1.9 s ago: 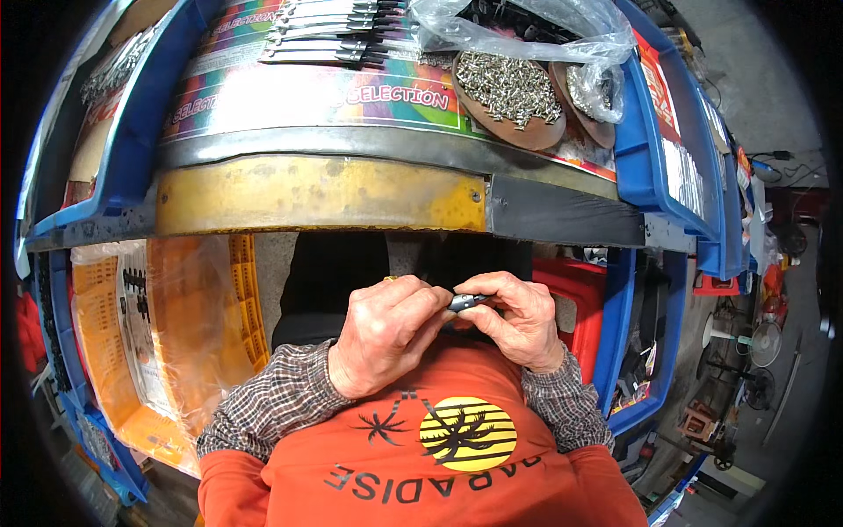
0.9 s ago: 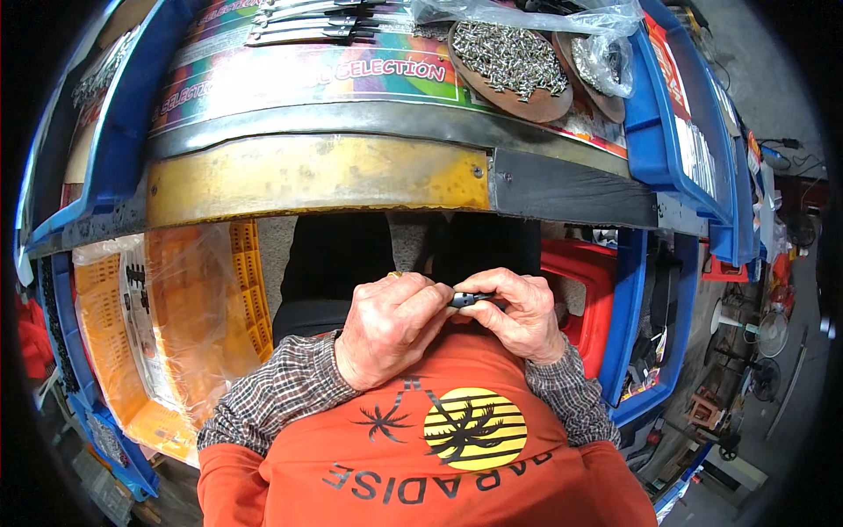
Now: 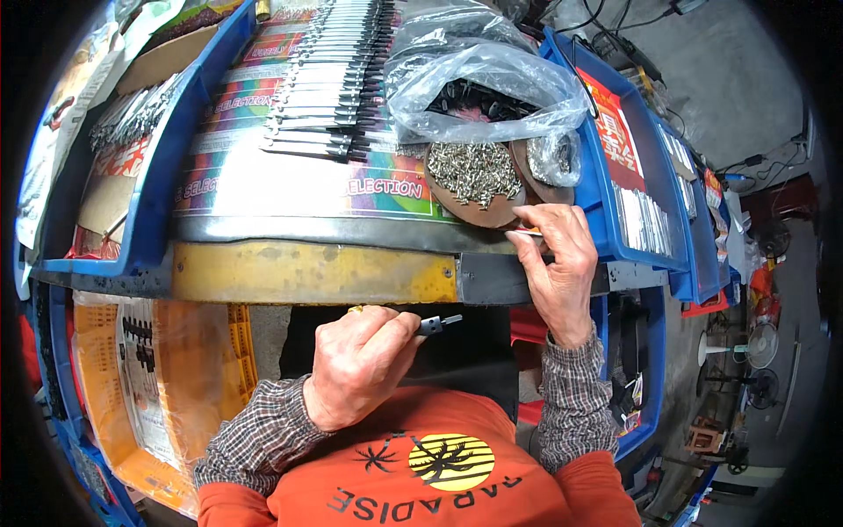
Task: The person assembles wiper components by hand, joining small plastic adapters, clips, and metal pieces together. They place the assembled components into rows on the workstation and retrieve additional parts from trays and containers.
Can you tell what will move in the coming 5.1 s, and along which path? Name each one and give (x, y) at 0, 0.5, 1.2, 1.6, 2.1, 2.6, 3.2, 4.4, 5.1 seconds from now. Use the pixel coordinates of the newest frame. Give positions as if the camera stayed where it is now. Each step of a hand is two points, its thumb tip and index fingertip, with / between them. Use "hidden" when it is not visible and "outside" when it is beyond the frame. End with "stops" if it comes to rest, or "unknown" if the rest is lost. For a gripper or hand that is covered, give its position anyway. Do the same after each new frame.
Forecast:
metal wiper arm with black adapter: (424, 327) (411, 318) (413, 324) (416, 328) (420, 336) (424, 341) (420, 333) (414, 311) (416, 327)
left hand: (408, 340)/(416, 324) (395, 332)/(397, 315) (401, 338)/(402, 324) (404, 341)/(403, 328) (413, 346)/(409, 334) (416, 350)/(411, 341) (406, 349)/(412, 331) (392, 327)/(399, 311) (403, 338)/(401, 325)
right hand: (511, 236)/(521, 212) (484, 232)/(490, 204) (495, 228)/(499, 215) (503, 226)/(506, 219) (432, 331)/(439, 320) (434, 335)/(439, 325) (427, 347)/(427, 327) (478, 230)/(483, 206) (438, 320)/(446, 311)

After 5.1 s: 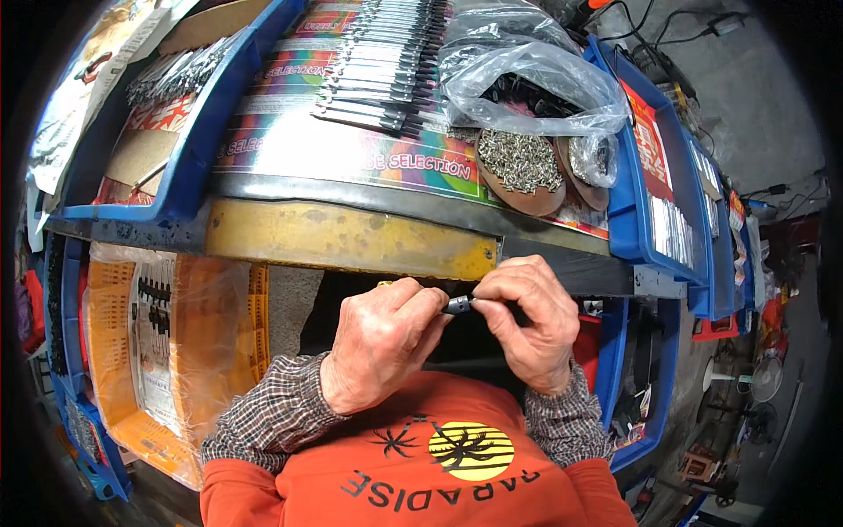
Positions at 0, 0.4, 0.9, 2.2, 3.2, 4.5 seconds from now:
metal wiper arm with black adapter: (453, 306) (455, 310) (453, 306) (368, 129) (374, 130) (366, 127)
left hand: (437, 317)/(439, 303) (441, 321)/(439, 313) (437, 314)/(438, 308) (348, 136)/(360, 119) (366, 119)/(386, 102) (165, 150)/(160, 152)
right hand: (476, 301)/(486, 292) (467, 314)/(475, 301) (468, 325)/(462, 305) (478, 277)/(487, 255) (476, 277)/(477, 260) (523, 279)/(532, 264)

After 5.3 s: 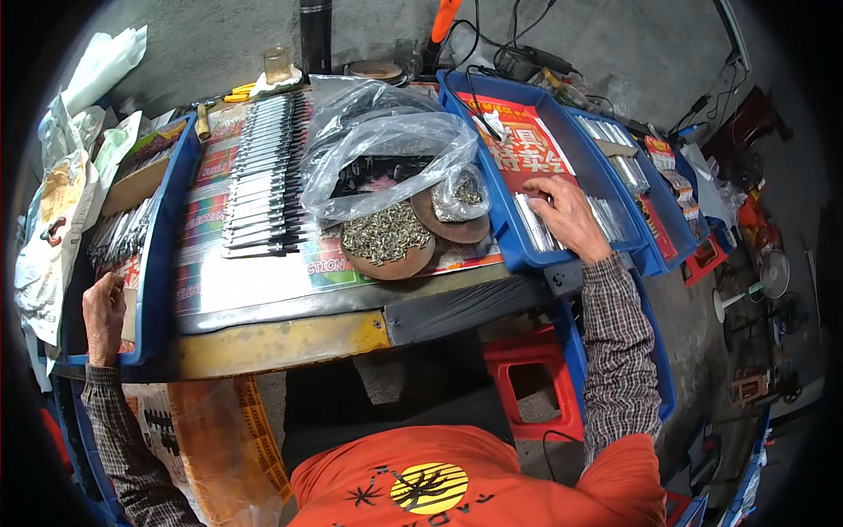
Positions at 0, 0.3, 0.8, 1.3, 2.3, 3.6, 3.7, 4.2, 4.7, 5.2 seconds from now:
thin metal wiper rod: hidden hidden hidden (249, 332) (384, 389) (388, 387) (388, 386) (395, 380) (368, 373) (358, 366)
silver metal channel piece: (527, 211) (533, 195) (535, 198) (525, 258) (381, 366) (382, 359) (383, 360) (398, 378) (388, 354) (367, 351)
left hand: (116, 289)/(115, 286) (113, 289)/(112, 284) (95, 288)/(92, 273) (235, 343)/(236, 334) (371, 375)/(377, 369) (376, 372)/(380, 367) (375, 372)/(379, 369) (388, 391)/(390, 384) (384, 365)/(375, 354) (357, 365)/(351, 351)
right hand: (531, 199)/(531, 193) (530, 196)/(531, 187) (531, 208)/(534, 199) (503, 272)/(516, 266) (376, 394)/(364, 347) (376, 388)/(364, 342) (379, 387)/(365, 342) (393, 383)/(388, 371) (385, 359)/(385, 345) (378, 192)/(382, 187)

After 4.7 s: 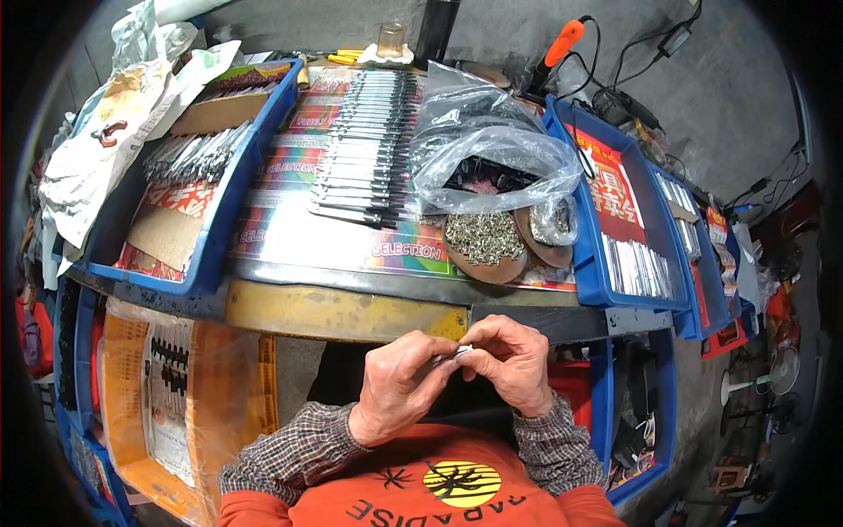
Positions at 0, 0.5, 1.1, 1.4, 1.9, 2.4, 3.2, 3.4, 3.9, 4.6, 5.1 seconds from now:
thin metal wiper rod: (432, 364) (421, 353) (423, 354) (420, 354) (417, 354) (424, 369) hidden hidden hidden hidden hidden
silver metal channel piece: (461, 350) (440, 342) (441, 344) (439, 345) (438, 346) (445, 359) (449, 371) (447, 377) (444, 388) hidden hidden
black plastic wiper adapter: hidden hidden hidden (476, 177) (483, 278) (468, 338) (465, 361) (460, 368) (456, 380) (450, 401) (450, 405)
left hand: (455, 360)/(451, 348) (427, 354)/(430, 339) (428, 358)/(430, 341) (426, 358)/(428, 341) (426, 358)/(426, 345) (432, 371)/(434, 358) (431, 381)/(438, 367) (436, 384)/(440, 372) (438, 393)/(443, 383) (434, 410)/(436, 398) (435, 414)/(436, 402)
right hand: (460, 354)/(463, 341) (487, 196)/(489, 192) (465, 177)/(476, 173) (482, 175)/(481, 167) (500, 275)/(499, 272) (483, 333)/(484, 332) (473, 347)/(476, 353) (467, 353)/(471, 359) (458, 380)/(457, 370) (452, 410)/(451, 390) (451, 413)/(450, 397)

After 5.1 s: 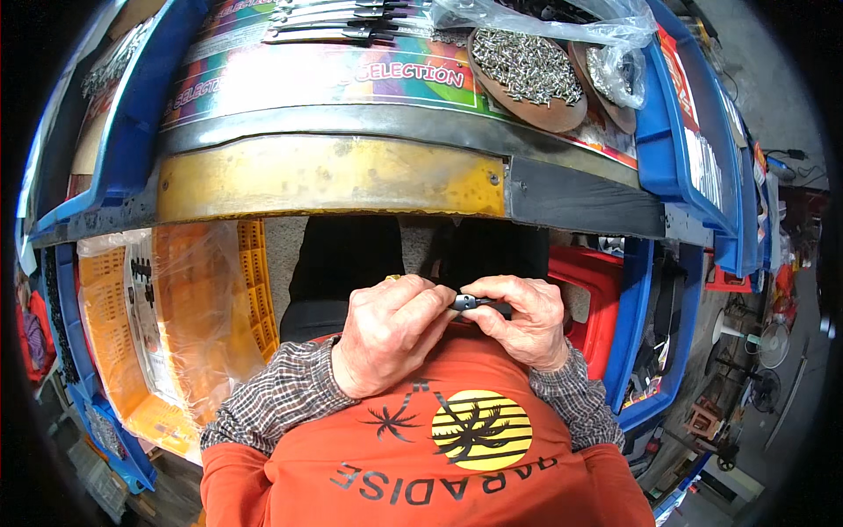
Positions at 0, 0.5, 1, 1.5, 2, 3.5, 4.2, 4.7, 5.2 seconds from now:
black plastic wiper adapter: (466, 302) (469, 300) (474, 291) (475, 243) (464, 237) (465, 271) (463, 271) stops
left hand: (445, 312)/(448, 299) (447, 312)/(451, 294) (450, 301)/(455, 285) (441, 258)/(450, 238) (429, 254)/(435, 232) (450, 285)/(445, 272) (446, 283)/(446, 268) stops
right hand: (466, 311)/(467, 290) (468, 306)/(474, 286) (473, 298)/(479, 277) (559, 163)/(572, 137) (533, 145)/(543, 106) (477, 264)/(482, 247) (481, 274)/(478, 250) (469, 281)/(472, 252) (469, 279)/(472, 263)

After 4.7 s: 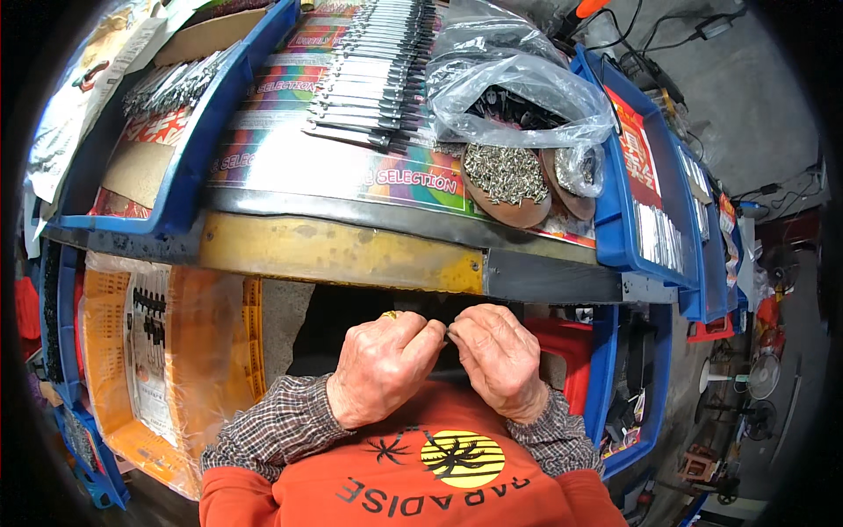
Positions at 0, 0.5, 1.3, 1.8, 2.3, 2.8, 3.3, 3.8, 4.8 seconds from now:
right hand: (455, 345)/(457, 321) (454, 343)/(458, 330) (455, 324)/(441, 330) (465, 315)/(449, 325) (463, 320)/(447, 326) (465, 321)/(444, 327) (454, 320)/(445, 326) (464, 317)/(443, 325) (464, 327)/(454, 325)

